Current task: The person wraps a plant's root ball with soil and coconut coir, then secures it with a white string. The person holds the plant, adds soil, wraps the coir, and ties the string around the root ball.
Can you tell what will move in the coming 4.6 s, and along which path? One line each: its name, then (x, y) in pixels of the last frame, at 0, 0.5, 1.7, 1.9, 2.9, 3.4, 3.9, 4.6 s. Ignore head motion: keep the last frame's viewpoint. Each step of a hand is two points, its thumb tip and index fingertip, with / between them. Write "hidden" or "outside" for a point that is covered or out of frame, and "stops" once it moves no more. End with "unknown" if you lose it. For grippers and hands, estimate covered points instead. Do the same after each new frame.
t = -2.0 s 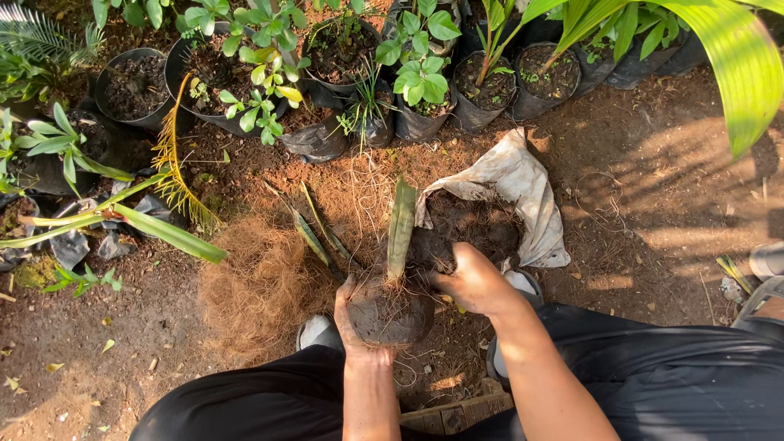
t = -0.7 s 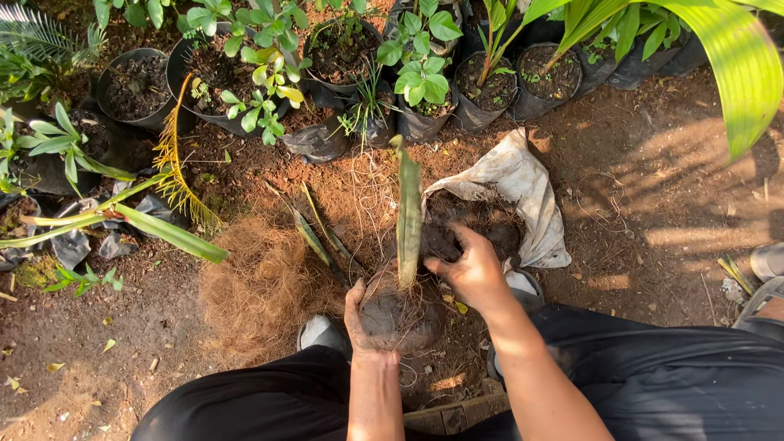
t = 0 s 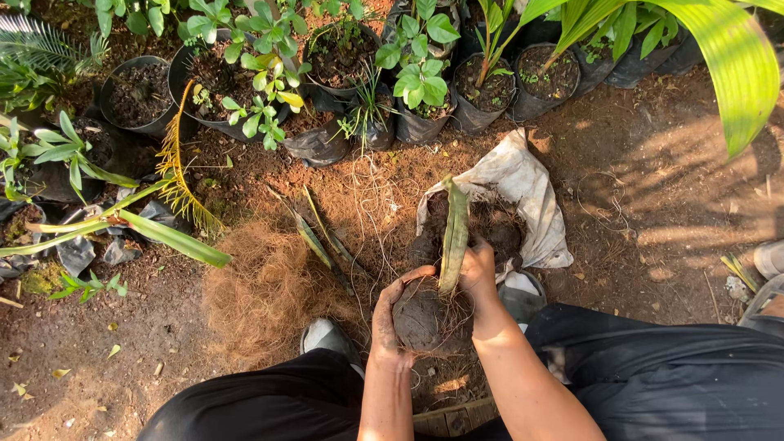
snake plant with soil root ball: (430, 306) (437, 306) (402, 319) (391, 324) (395, 291) (395, 287) (402, 284) (404, 289)
clump of dark soil: (428, 247) (434, 247) (461, 242) (462, 241) (451, 241) (460, 258) (422, 273) (433, 272)
left hand: (399, 280)/(430, 271) (408, 280)/(436, 273) (364, 334)/(372, 299) (346, 308)/(375, 283) (354, 293)/(376, 271) (363, 283)/(381, 270) (368, 287)/(391, 267) (397, 302)/(389, 269)
right hand: (453, 243)/(465, 233) (460, 234)/(455, 245) (481, 231)/(479, 236) (482, 237)/(481, 235) (475, 231)/(468, 211) (468, 291)/(462, 233) (407, 277)/(412, 261) (418, 270)/(420, 249)

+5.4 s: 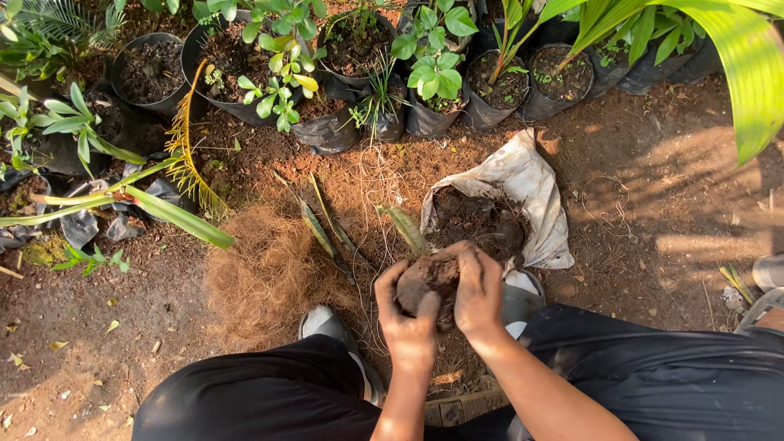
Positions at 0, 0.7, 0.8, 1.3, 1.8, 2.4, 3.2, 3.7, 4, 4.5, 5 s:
snake plant with soil root ball: (423, 279) (425, 270) (427, 276) (410, 282) (420, 275) (413, 284) (409, 288) (421, 276) (410, 272) (416, 280) (407, 270)
clump of dark soil: (442, 272) (447, 267) (440, 273) (426, 286) hidden hidden hidden hidden hidden hidden hidden
left hand: (436, 297)/(405, 261) (383, 290)/(394, 257) (406, 281)/(389, 257) (355, 299)/(376, 273) (403, 289)/(395, 256) (379, 291)/(383, 273) (370, 278)/(381, 272) (408, 287)/(397, 257) (389, 279)/(381, 260) (407, 281)/(394, 258) (407, 286)/(381, 251)
right hand: (466, 251)/(445, 256) (438, 260)/(447, 262) (447, 275)/(454, 260) (417, 324)/(417, 260) (442, 269)/(440, 259) (428, 278)/(432, 256) (424, 315)/(419, 269) (463, 260)/(465, 251) (403, 308)/(419, 260) (441, 259)/(434, 259) (408, 302)/(413, 238)

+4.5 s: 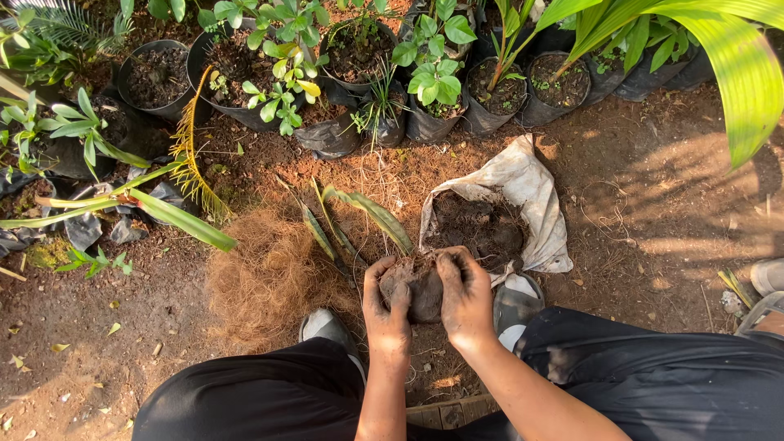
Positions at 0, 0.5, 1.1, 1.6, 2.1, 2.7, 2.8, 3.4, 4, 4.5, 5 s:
snake plant with soil root ball: (416, 282) (408, 271) (405, 267) (407, 261) (397, 268) (413, 263) (417, 263) (416, 275) (425, 294) stops
left hand: (407, 282)/(395, 260) (408, 287)/(382, 253) (402, 290)/(372, 251) (418, 294)/(378, 252) (391, 288)/(372, 255) (414, 302)/(376, 247) (414, 306)/(379, 247) (414, 290)/(388, 256) (403, 287)/(403, 273) (400, 290)/(395, 275) (403, 282)/(400, 268)
right hand: (441, 261)/(435, 261) (409, 303)/(414, 240) (409, 311)/(412, 239) (429, 281)/(431, 228) (426, 279)/(419, 251) (443, 268)/(443, 241) (453, 265)/(450, 242) (439, 267)/(439, 264) (441, 289)/(446, 269) (432, 305)/(434, 264) (429, 285)/(428, 266)

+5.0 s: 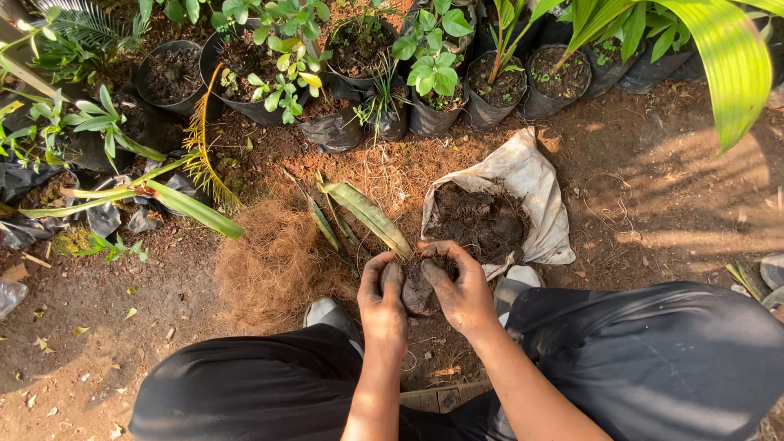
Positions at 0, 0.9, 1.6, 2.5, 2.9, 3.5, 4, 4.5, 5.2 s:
left hand: (397, 266)/(395, 253) (408, 285)/(396, 254) (425, 289)/(401, 251) (423, 297)/(393, 255) (392, 297)/(380, 260) (379, 271)/(386, 263) (407, 279)/(404, 261) (401, 284)/(400, 266) (357, 277)/(381, 260)
right hand: (422, 267)/(422, 251) (451, 249)/(442, 251) (458, 253)/(443, 251) (458, 257)/(439, 241) (421, 285)/(423, 244) (410, 295)/(417, 250) (443, 252)/(439, 243) (431, 266)/(429, 253) (410, 306)/(407, 256)

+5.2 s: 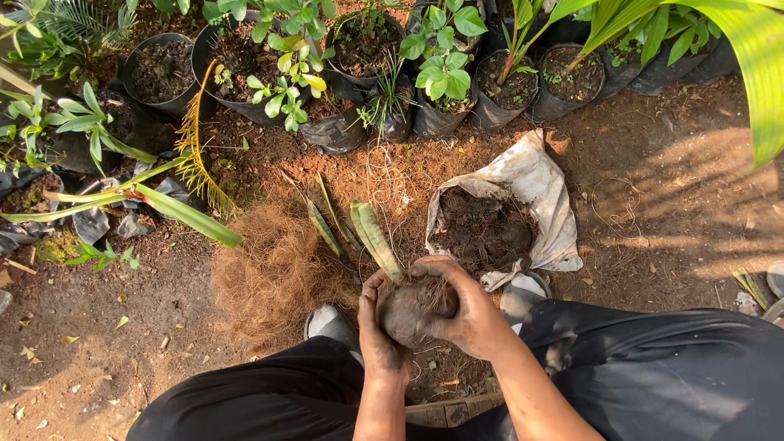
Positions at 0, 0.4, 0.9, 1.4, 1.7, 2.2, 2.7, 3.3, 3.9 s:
snake plant with soil root ball: (413, 300) (420, 293) (410, 292) (419, 289) (429, 290) (431, 291) (419, 287) (420, 296) (414, 294)
left hand: (362, 295)/(386, 274) (385, 295)/(399, 276) (414, 316)/(393, 276) (396, 297)/(397, 276) (403, 295)/(407, 271) (396, 297)/(399, 262) (393, 289)/(392, 275) (406, 293)/(403, 279) (403, 292)/(397, 268)
right hand: (420, 330)/(415, 273) (456, 270)/(442, 260) (434, 289)/(437, 261) (422, 307)/(434, 263) (449, 276)/(452, 260) (468, 271)/(458, 259) (430, 308)/(428, 259) (440, 269)/(434, 266) (433, 269)/(424, 257)

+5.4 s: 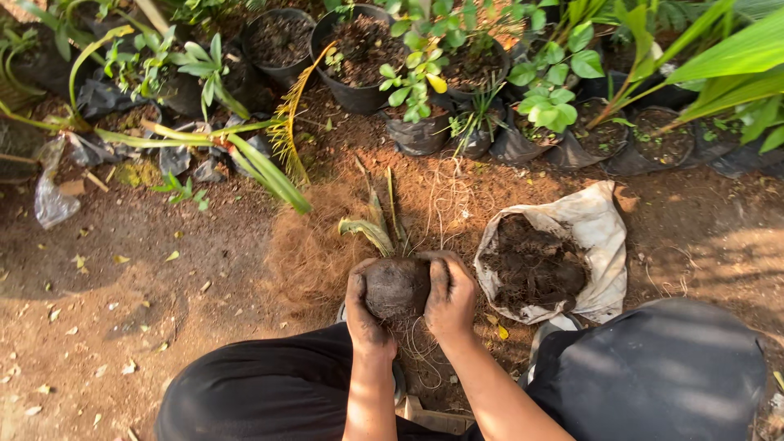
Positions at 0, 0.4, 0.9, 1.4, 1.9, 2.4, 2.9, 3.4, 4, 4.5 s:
snake plant with soil root ball: (394, 281) (306, 277) (188, 302) (227, 302) (239, 291) (236, 288) (254, 292) (274, 280) (293, 266) (320, 256)
bunch of brown coconut coir: (315, 249) (315, 249) (315, 249) (306, 237) (305, 157) (269, 254) (270, 265) (289, 269) (315, 274) (340, 264)
left hand: (356, 277)/(373, 261) (245, 297)/(276, 269) (106, 343)/(157, 280) (164, 334)/(200, 294) (196, 313)/(207, 285) (203, 341)/(234, 269) (238, 304)/(253, 261) (258, 307)/(274, 272) (234, 281)/(262, 241) (308, 298)/(290, 239)
right hand: (434, 262)/(426, 258) (396, 247)/(390, 245) (325, 292)/(323, 255) (319, 265)/(315, 242) (299, 232)/(290, 199) (278, 308)/(274, 268) (318, 280)/(325, 234) (348, 300)/(347, 233) (340, 321)/(336, 223) (351, 305)/(344, 215)

